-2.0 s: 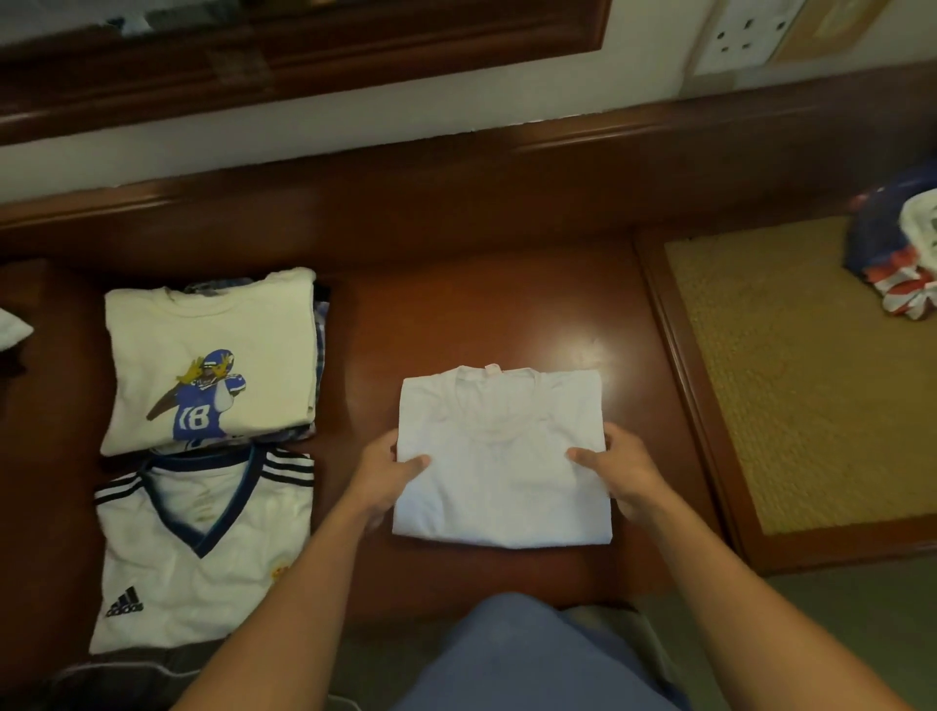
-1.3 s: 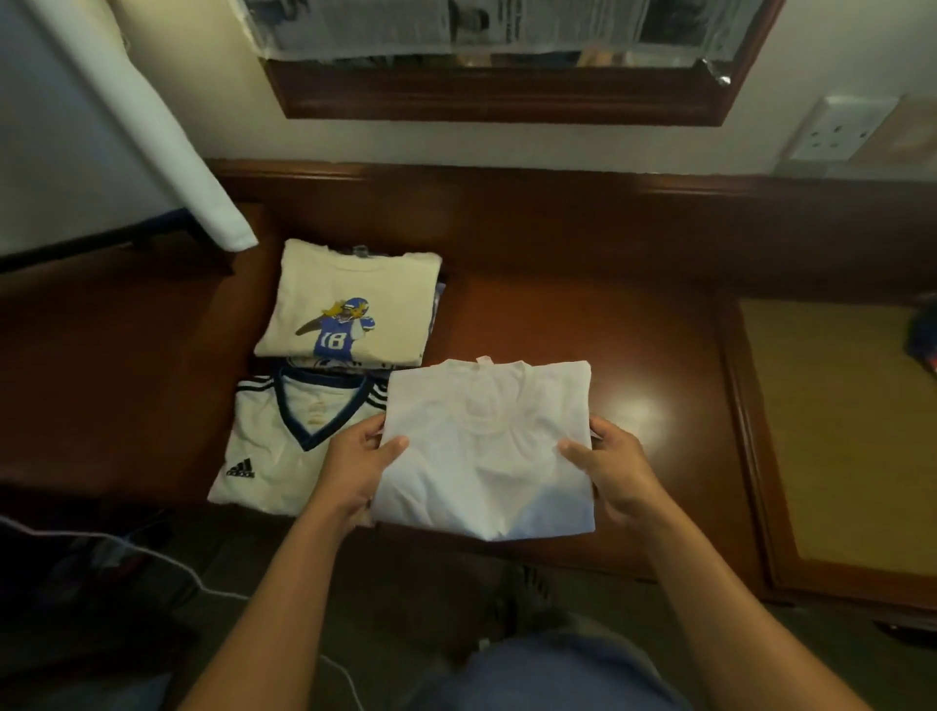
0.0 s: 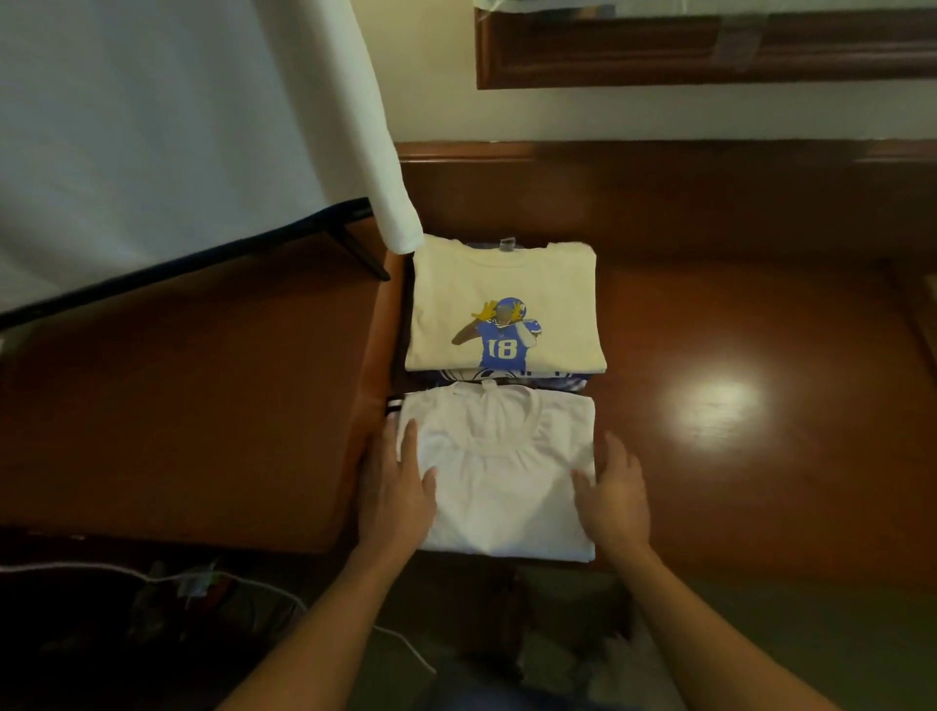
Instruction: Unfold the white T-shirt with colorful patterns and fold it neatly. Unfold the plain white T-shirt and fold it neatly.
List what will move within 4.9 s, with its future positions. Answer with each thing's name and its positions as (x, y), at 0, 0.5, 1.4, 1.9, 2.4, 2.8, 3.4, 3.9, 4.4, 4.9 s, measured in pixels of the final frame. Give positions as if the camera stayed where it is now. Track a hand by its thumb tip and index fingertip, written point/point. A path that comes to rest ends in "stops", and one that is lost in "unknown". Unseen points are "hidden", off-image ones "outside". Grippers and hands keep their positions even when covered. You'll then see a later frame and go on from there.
folded white T-shirt: (499, 471) (486, 469) (533, 453) stops
left hand: (440, 467)/(410, 415) (471, 495)/(441, 429) (898, 498)/(849, 419) outside outside outside outside outside outside outside
right hand: (573, 467)/(606, 434) (510, 496)/(532, 437) outside outside outside outside outside outside outside outside

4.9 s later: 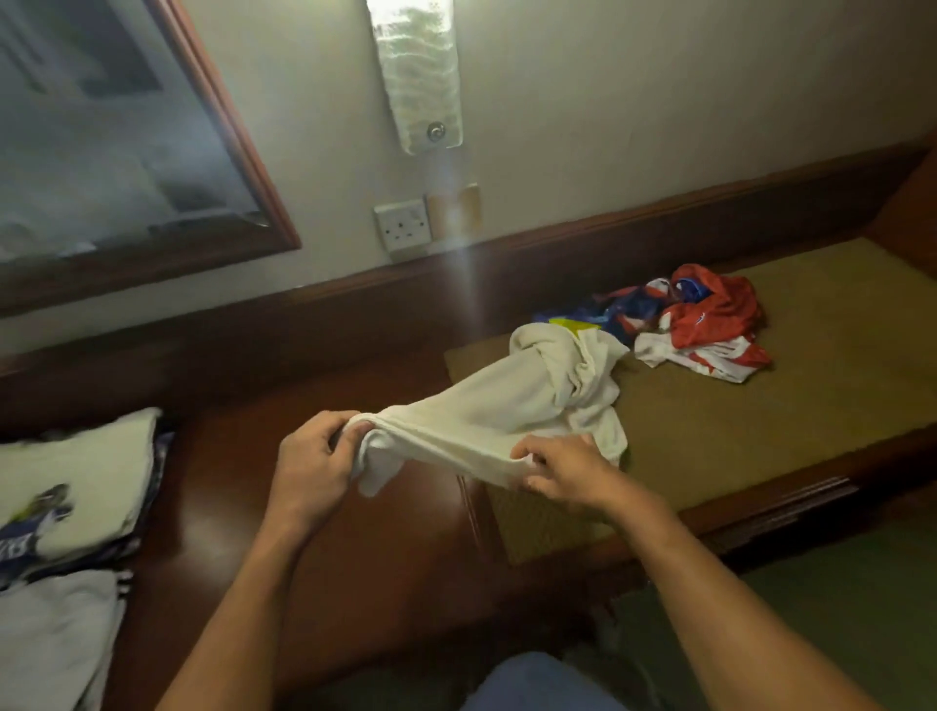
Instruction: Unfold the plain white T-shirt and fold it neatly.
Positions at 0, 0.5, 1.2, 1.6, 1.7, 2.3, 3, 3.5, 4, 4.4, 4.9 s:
plain cream-white T-shirt: (505, 408) (384, 428) (454, 435) (443, 405) (433, 403) (328, 422) (271, 345) (132, 257) (33, 444) (19, 594) outside
left hand: (360, 424)/(371, 419) (181, 427)/(180, 423) (421, 408)/(428, 404) (377, 313)/(384, 323) (351, 315)/(352, 321) (169, 406)/(168, 397) outside outside outside unknown
right hand: (517, 475)/(513, 459) (492, 413)/(504, 416) (458, 397)/(451, 392) (486, 426)/(496, 423) (495, 413)/(500, 410) (434, 337)/(436, 331) (392, 152)/(390, 170) outside outside/(225, 32) (221, 89)/(296, 171) outside

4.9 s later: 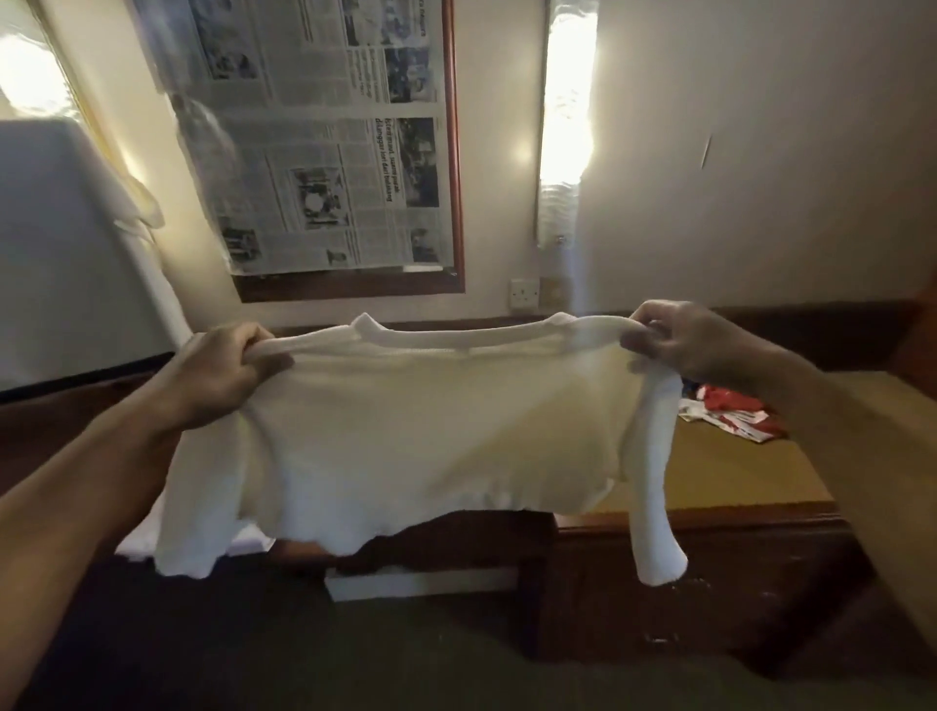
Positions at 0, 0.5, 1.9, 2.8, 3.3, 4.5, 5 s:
plain cream-white T-shirt: (439, 432) (466, 556) (455, 451) (468, 470) (467, 462) (457, 444) (458, 449)
left hand: (297, 354)/(275, 361) (281, 450)/(249, 476) (361, 354)/(362, 353) (391, 392)/(388, 393) (423, 412)/(417, 396) (348, 422)/(345, 410) (353, 455)/(346, 452)
right hand: (619, 339)/(623, 347) (637, 433)/(638, 438) (542, 350)/(543, 352) (528, 383)/(534, 387) (489, 411)/(494, 398) (464, 417)/(460, 402) (437, 407)/(436, 399)

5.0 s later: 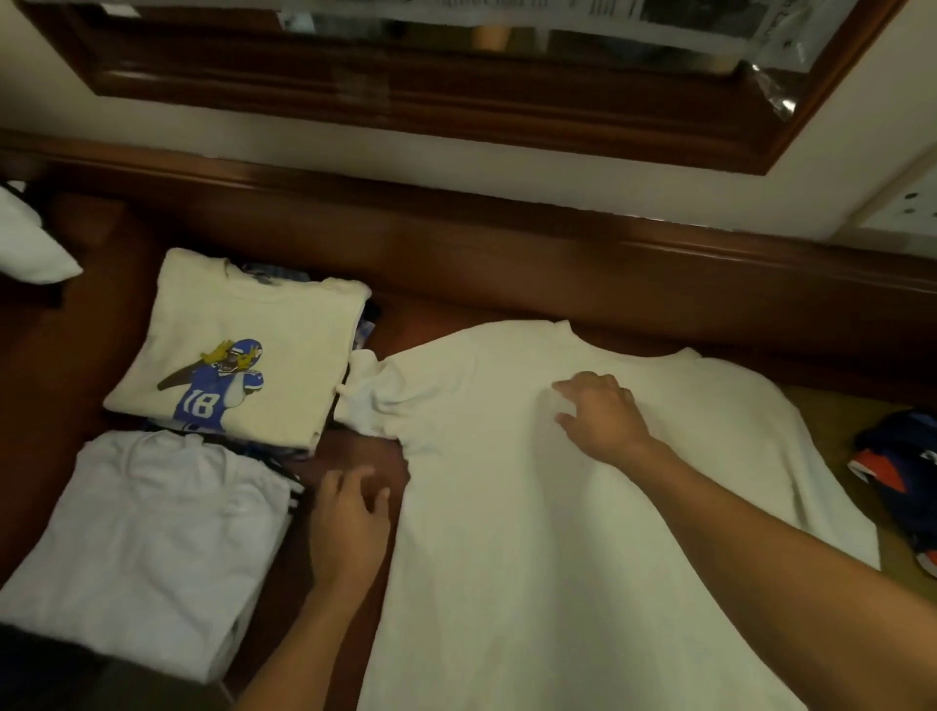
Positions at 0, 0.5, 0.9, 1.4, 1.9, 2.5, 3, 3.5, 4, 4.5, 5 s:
plain cream-white T-shirt: (586, 528) (557, 546) (542, 543) (568, 535) (595, 540) (598, 548) (599, 551) (617, 559) (629, 568) (634, 562) (637, 558)
left hand: (384, 492)/(372, 477) (404, 535)/(390, 533) (397, 534)/(389, 539) (404, 541)/(392, 537) (408, 611)/(386, 606) (383, 647)/(375, 647) (391, 658)/(372, 635) (429, 704)/(411, 662) outside/(441, 710) outside outside
right hand: (558, 411)/(557, 379) (355, 394)/(357, 355) (377, 359)/(381, 362) (460, 351)/(490, 373) (456, 354)/(462, 345) (499, 403)/(515, 399) (500, 389)/(503, 387) (603, 373)/(602, 356) (611, 379)/(606, 355) (595, 422)/(602, 386) (582, 428)/(563, 393)

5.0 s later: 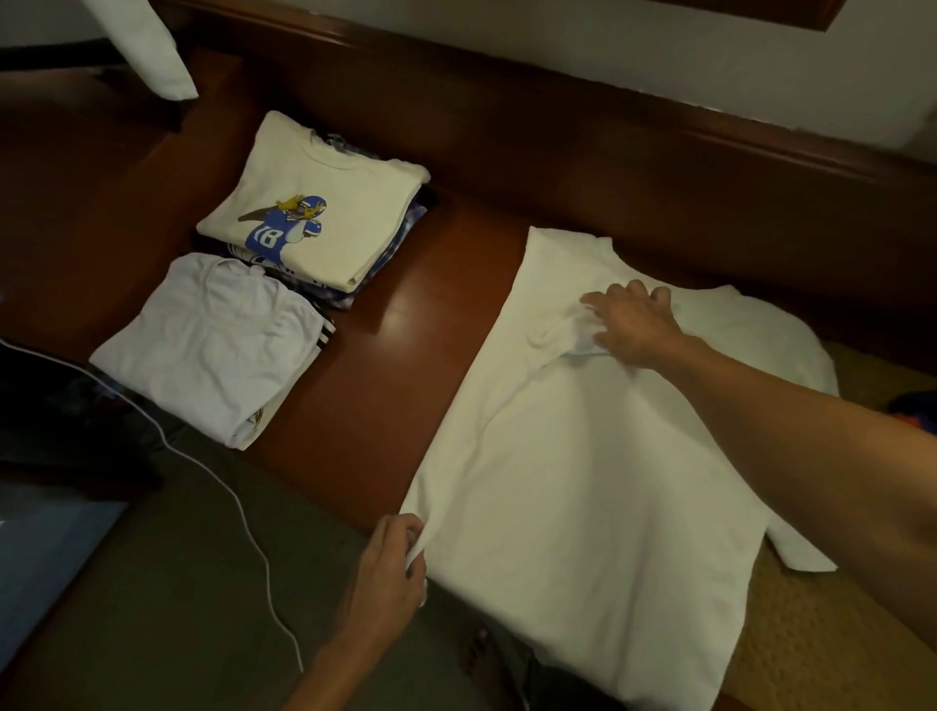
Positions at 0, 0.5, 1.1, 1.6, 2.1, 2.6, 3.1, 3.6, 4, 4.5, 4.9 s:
plain cream-white T-shirt: (615, 454) (612, 467) (611, 474) (608, 473) (614, 474) (613, 451) (615, 427) (615, 423) (615, 429) (633, 450) (626, 460)
left hand: (420, 557)/(424, 535) (422, 565)/(417, 541) (416, 619)/(422, 591) (392, 575)/(377, 550) (412, 493)/(406, 475) (526, 282)/(501, 277) (559, 249)/(538, 248) (564, 236)/(560, 237) (559, 254)/(551, 244) (500, 499)/(478, 481) (439, 556)/(430, 535)
right hand: (594, 333)/(585, 298) (618, 374)/(625, 348) (623, 359)/(627, 353) (610, 362)/(618, 371) (642, 342)/(660, 358) (649, 320)/(662, 330) (644, 322)/(665, 321) (656, 333)/(684, 326) (657, 344)/(710, 349) (663, 338)/(688, 331) (666, 338)/(683, 332)

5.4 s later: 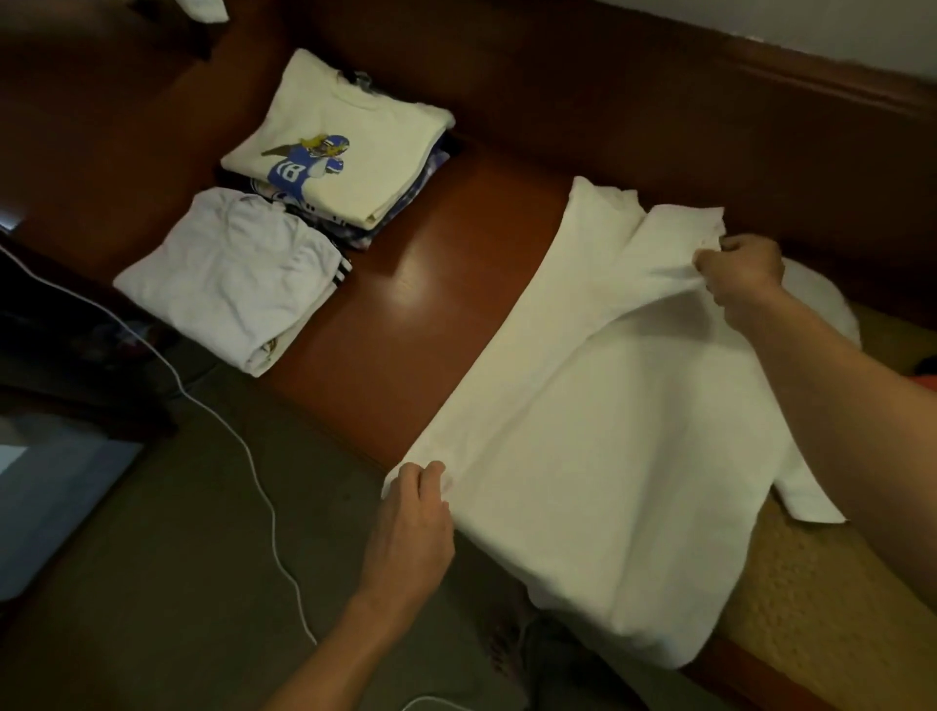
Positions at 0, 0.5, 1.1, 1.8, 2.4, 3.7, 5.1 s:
plain cream-white T-shirt: (622, 410) (623, 411) (623, 415) (637, 419) (633, 423) (635, 420) (644, 381)
left hand: (449, 505)/(443, 468) (461, 527)/(460, 500) (416, 519)/(409, 493) (419, 515)/(405, 493) (391, 525)/(392, 525) (526, 406)/(542, 385) (603, 241)/(616, 214)
right hand: (697, 252)/(718, 242) (697, 258)/(720, 258) (656, 317)/(655, 331) (506, 478)/(514, 498) (509, 489)/(513, 504) (682, 473)/(669, 453) (700, 305)/(700, 328)

